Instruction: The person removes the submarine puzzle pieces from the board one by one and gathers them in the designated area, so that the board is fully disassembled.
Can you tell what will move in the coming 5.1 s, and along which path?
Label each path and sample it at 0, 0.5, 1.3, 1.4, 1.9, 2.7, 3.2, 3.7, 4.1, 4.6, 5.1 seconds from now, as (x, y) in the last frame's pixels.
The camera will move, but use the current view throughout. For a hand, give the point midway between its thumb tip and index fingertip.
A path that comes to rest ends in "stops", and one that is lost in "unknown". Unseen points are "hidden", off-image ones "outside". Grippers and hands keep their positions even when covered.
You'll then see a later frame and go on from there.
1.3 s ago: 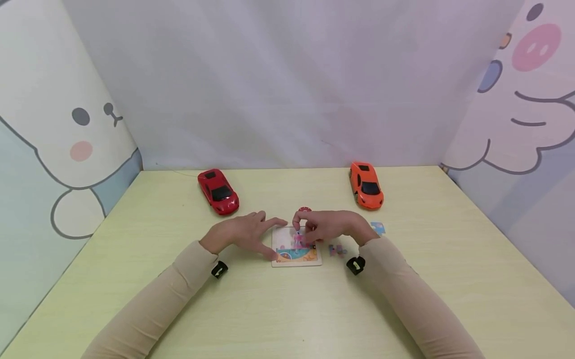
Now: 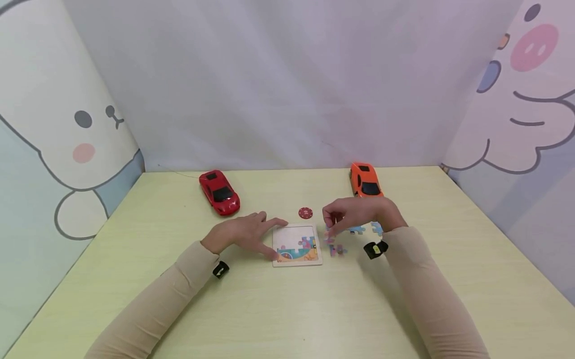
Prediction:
pink center puzzle piece: (331, 239) (345, 242) (360, 245) stops
right hand: (333, 235) (349, 234) (361, 240) (361, 240) (362, 240) (341, 231) (319, 236) (307, 244) stops

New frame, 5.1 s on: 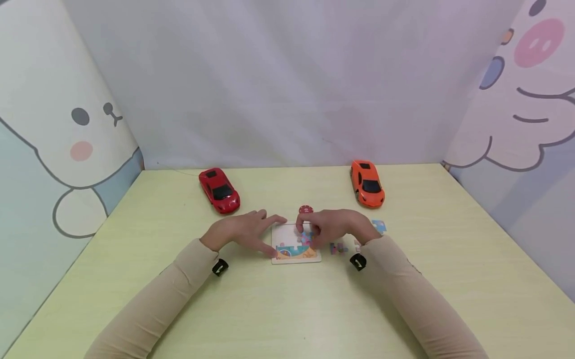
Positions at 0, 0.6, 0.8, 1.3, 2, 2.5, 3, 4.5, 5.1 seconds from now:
blue and pink edge puzzle piece: (306, 238) (309, 236) (312, 235) (333, 228) (353, 223) (371, 233) (381, 239) (383, 247) (384, 248)
right hand: (308, 243) (309, 235) (312, 234) (333, 225) (355, 219) (375, 230) (385, 237) (386, 244) (388, 244)

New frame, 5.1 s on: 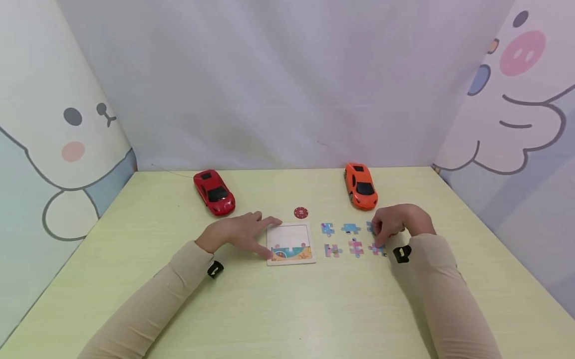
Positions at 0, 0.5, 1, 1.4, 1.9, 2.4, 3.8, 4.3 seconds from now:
right hand: (381, 244) (373, 239) (355, 235) (340, 236) (320, 239) (304, 248) (283, 254) (282, 250)

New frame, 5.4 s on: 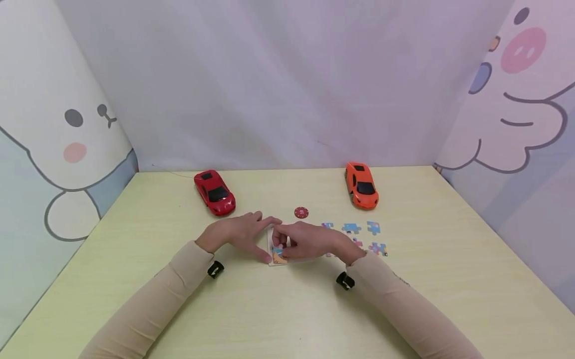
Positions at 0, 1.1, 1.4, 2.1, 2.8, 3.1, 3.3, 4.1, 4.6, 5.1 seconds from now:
orange and teal corner puzzle piece: (279, 255) (303, 255) (311, 257) (329, 267) (337, 271) stops
right hand: (279, 253) (301, 249) (309, 252) (330, 262) (336, 265) (336, 265) (336, 264) (317, 254) (302, 255) (298, 255)

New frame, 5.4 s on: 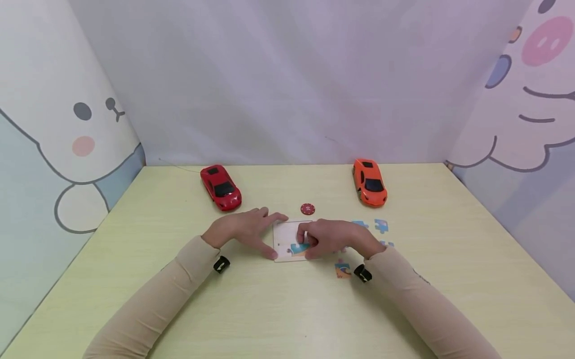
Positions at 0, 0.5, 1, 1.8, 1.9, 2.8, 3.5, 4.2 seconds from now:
teal edge puzzle piece: (297, 249) (298, 250) (298, 249) (314, 244) (318, 244) (361, 266) (371, 269) (370, 267)
right hand: (304, 254) (304, 254) (304, 250) (325, 243) (328, 242) (370, 262) (377, 265) (373, 262)

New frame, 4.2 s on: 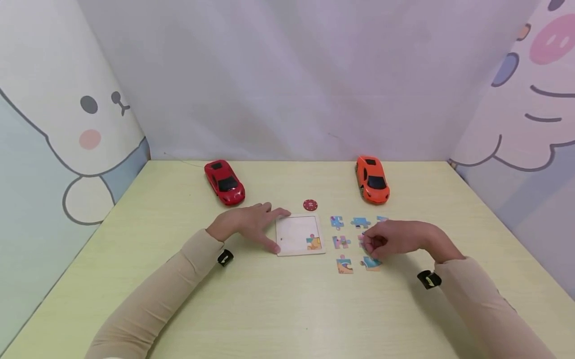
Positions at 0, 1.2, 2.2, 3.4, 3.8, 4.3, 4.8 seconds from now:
mostly orange corner puzzle piece: (314, 243) (314, 243) (313, 245) (341, 246) (366, 256) (390, 263) (397, 265)
right hand: (374, 258) (320, 246) (314, 242) (348, 240) (369, 249) (394, 257) (397, 260)

